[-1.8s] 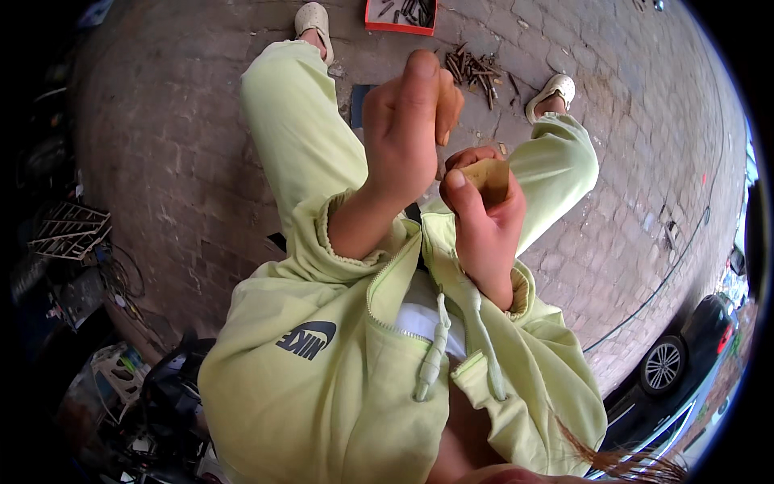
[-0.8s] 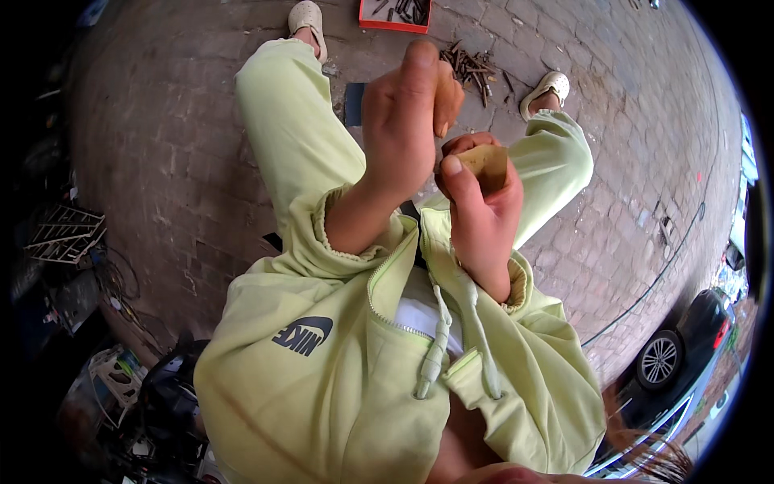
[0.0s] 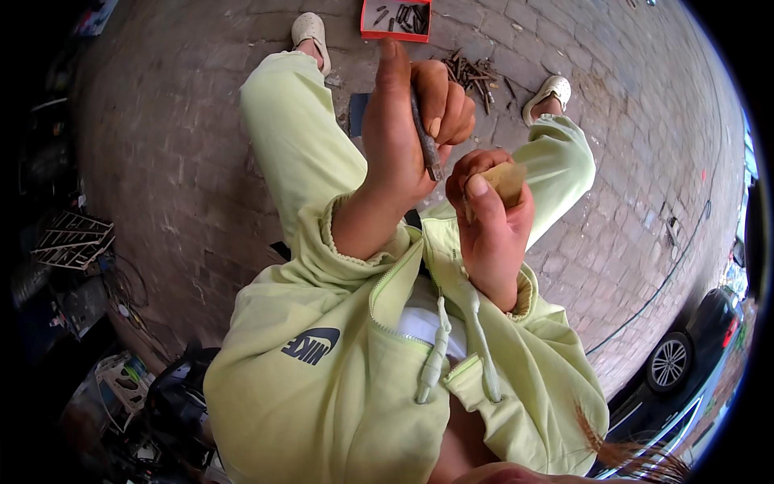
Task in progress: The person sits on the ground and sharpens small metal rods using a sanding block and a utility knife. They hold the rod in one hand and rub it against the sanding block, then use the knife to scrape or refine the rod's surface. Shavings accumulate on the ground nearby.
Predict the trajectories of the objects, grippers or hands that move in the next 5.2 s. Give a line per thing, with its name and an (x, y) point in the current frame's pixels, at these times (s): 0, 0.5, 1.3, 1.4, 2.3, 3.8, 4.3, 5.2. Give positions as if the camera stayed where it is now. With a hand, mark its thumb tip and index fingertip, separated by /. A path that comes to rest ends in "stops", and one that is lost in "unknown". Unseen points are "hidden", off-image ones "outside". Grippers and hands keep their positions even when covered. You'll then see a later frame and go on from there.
small metal rod: (424, 137) (447, 158) (424, 136) (433, 144) (436, 150) (430, 134) (432, 137) (437, 144)
tan-backed sandpaper piece: (503, 183) (487, 169) (476, 165) (479, 162) (489, 182) (479, 165) (476, 162) (473, 161)
left hand: (376, 41)/(417, 122) (390, 99)/(425, 142) (369, 65)/(404, 111) (390, 75)/(415, 119) (393, 60)/(422, 121) (384, 42)/(422, 120) (406, 56)/(426, 128) (395, 77)/(416, 132)
right hand: (473, 178)/(472, 167) (461, 165)/(457, 159) (461, 156)/(452, 149) (459, 155)/(452, 150) (455, 176)/(465, 164) (469, 157)/(452, 148) (446, 164)/(446, 152) (446, 159)/(444, 148)

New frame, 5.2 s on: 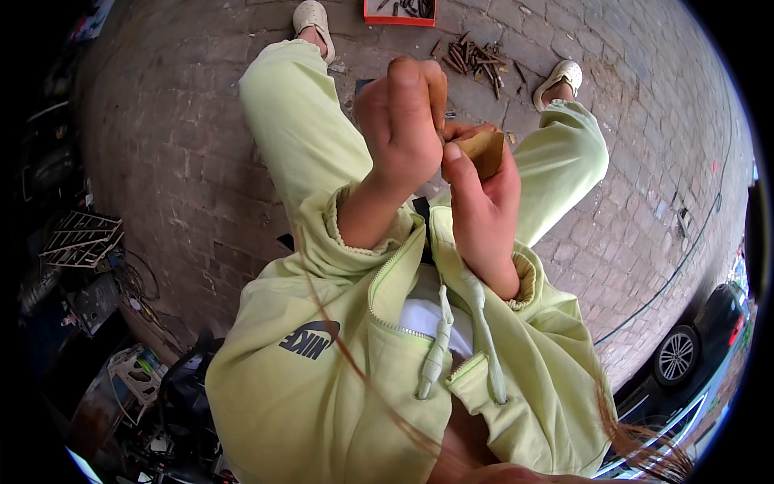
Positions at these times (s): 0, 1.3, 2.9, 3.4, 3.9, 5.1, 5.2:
small metal rod: (441, 137) (458, 77) (444, 138) (435, 147) hidden hidden hidden
tan-backed sandpaper piece: (481, 152) (530, 114) (521, 136) (518, 136) (542, 134) hidden hidden
left hand: (391, 66)/(419, 123) (510, 74)/(500, 88) (509, 143)/(500, 112) (496, 139)/(487, 111) (554, 104)/(546, 89) (523, 44)/(522, 41) (457, 20)/(459, 12)
right hand: (453, 151)/(450, 139) (540, 114)/(530, 95) (531, 148)/(552, 126) (531, 146)/(550, 124) (578, 132)/(573, 135) (579, 88)/(605, 80) (532, 67)/(577, 37)

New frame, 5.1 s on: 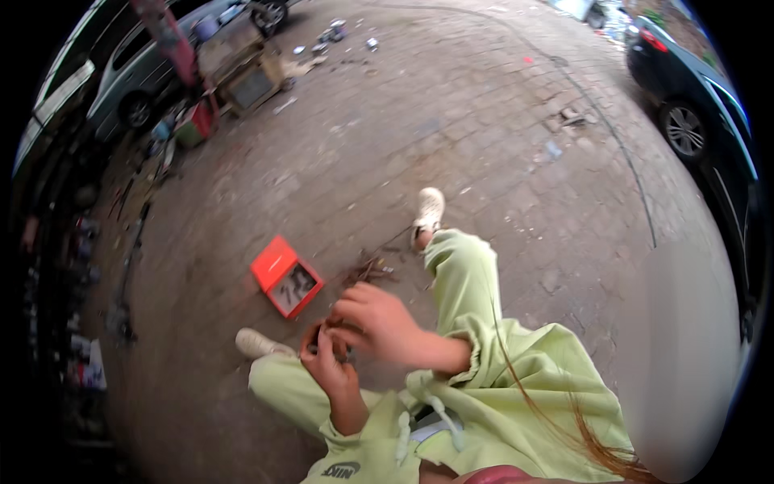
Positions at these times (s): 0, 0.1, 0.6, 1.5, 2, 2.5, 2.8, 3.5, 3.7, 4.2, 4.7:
small metal rod: hidden hidden hidden (308, 411) (307, 391) (267, 435) (277, 429) (310, 405) (317, 398) (311, 406) (312, 419)
tan-backed sandpaper piece: hidden hidden (326, 374) (299, 387) (274, 399) (251, 409) (289, 421) (347, 395) (359, 405) (361, 424) (362, 432)
left hand: (323, 332)/(323, 328) (303, 347)/(301, 338) (313, 383)/(313, 381) (296, 388)/(295, 385) (304, 379)/(299, 374) (259, 428)/(258, 426) (240, 448)/(251, 433) (272, 379)/(308, 388) (281, 367)/(315, 379) (280, 374)/(313, 388) (276, 380)/(315, 401)
right hand: (338, 338)/(337, 323) (317, 365)/(309, 342) outside (310, 407)/(301, 397) (313, 358)/(309, 353) (250, 398)/(249, 389) (288, 420)/(285, 418) (345, 405)/(338, 392) (353, 408)/(339, 397) (364, 413)/(339, 409) (361, 416)/(343, 419)

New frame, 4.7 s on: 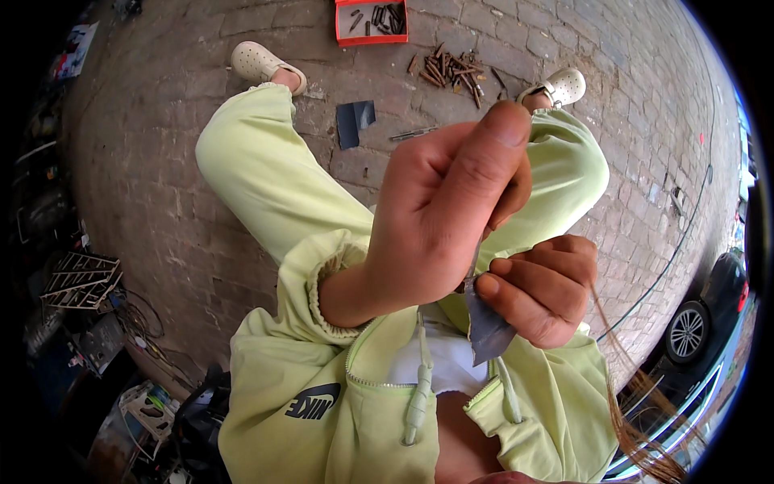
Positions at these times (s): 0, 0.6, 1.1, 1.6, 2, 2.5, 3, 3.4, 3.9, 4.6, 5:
small metal rod: (472, 264) (470, 259) (470, 273) (460, 247) (456, 226) (366, 132) (319, 80) (320, 78) (344, 75) (401, 137) (410, 145)
tan-backed sandpaper piece: (486, 324) (512, 319) (485, 327) (485, 288) (540, 226) (394, 96) (328, 59) (331, 58) (371, 33) (435, 66) (425, 66)
silver utility knife: (414, 133) (414, 133) (414, 133) (414, 133) (414, 133) (414, 133) (414, 133) (420, 129) (482, 26) (542, 181) (542, 196)
left hand: (493, 98)/(491, 213) (476, 82)/(473, 213) (480, 94)/(471, 219) (458, 88)/(468, 208) (459, 102)/(474, 168) (370, 81)/(375, 83) (311, 53)/(315, 61) (312, 52)/(314, 60) (332, 26)/(342, 22) (364, 53)/(361, 54) (349, 55)/(355, 68)
right hand: (485, 279)/(484, 282) (491, 283)/(504, 269) (485, 284)/(483, 278) (495, 275)/(490, 252) (495, 214)/(535, 190) (387, 108)/(400, 97) (410, 145)/(407, 156) (411, 133)/(409, 140) (500, 46)/(489, 27) (498, 208)/(526, 182) (508, 231)/(525, 200)

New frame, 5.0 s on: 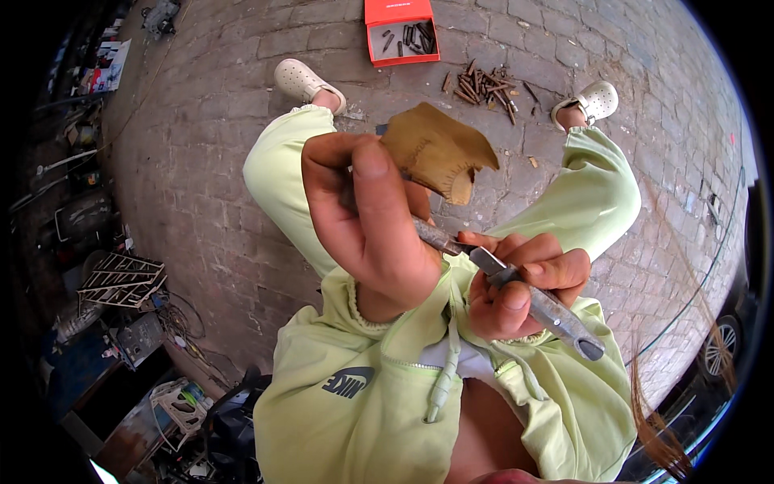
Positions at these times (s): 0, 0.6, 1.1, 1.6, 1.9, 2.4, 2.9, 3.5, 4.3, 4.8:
tan-backed sandpaper piece: (439, 149) (415, 142) (411, 146) (413, 141) (411, 140) (413, 155) (413, 160) (412, 164) (418, 154) (416, 155)
silver utility knife: (532, 299) (516, 297) (524, 298) (524, 292) (520, 293) (521, 302) (515, 310) (514, 315) (519, 308) (514, 314)
left hand: (363, 149)/(374, 149) (343, 139)/(364, 146) (334, 150)/(377, 149) (334, 148)/(376, 151) (334, 151)/(377, 151) (333, 155)/(366, 148) (330, 155)/(364, 151) (328, 157)/(362, 153) (344, 151)/(365, 154) (337, 158)/(368, 139)
right hand: (515, 302)/(537, 268) (499, 298)/(523, 268) (511, 293)/(529, 268) (513, 281)/(527, 255) (509, 282)/(526, 257) (514, 297)/(531, 272) (498, 308)/(529, 284) (501, 318)/(532, 290) (502, 309)/(534, 285) (496, 315)/(529, 289)

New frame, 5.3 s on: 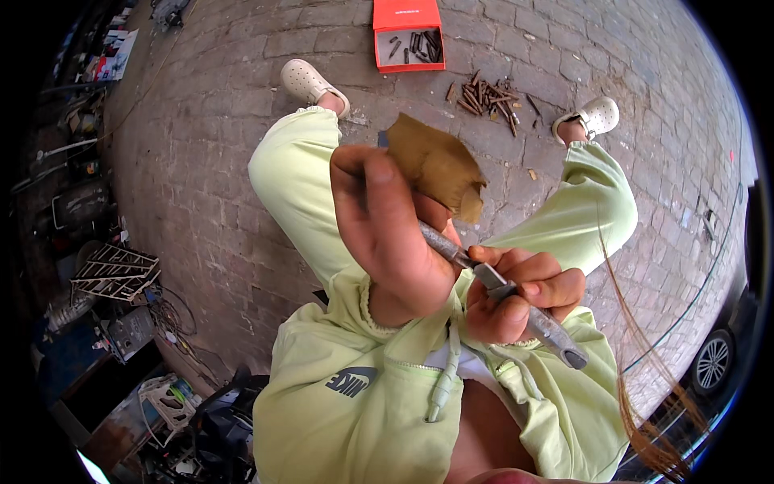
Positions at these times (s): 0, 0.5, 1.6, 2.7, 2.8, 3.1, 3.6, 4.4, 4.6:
tan-backed sandpaper piece: (437, 163) (445, 183) (446, 158) (436, 167) (436, 166) (439, 169) (434, 170) (436, 166) (440, 174)
silver utility knife: (526, 311) (546, 295) (542, 300) (532, 308) stops
left hand: (365, 159)/(398, 134) (375, 168)/(394, 145) (376, 136)/(391, 138) (355, 159)/(382, 140) (355, 158)/(382, 139) (362, 163)/(384, 140) (357, 166)/(382, 138) (363, 158)/(389, 143) (368, 159)/(389, 155)
right hand: (510, 312)/(536, 289) (554, 304)/(561, 268) (523, 294)/(537, 266) (507, 299)/(538, 276) (505, 299)/(537, 276) (513, 300)/(541, 274) (504, 302)/(536, 276) (505, 303)/(532, 279) (516, 305)/(541, 279)

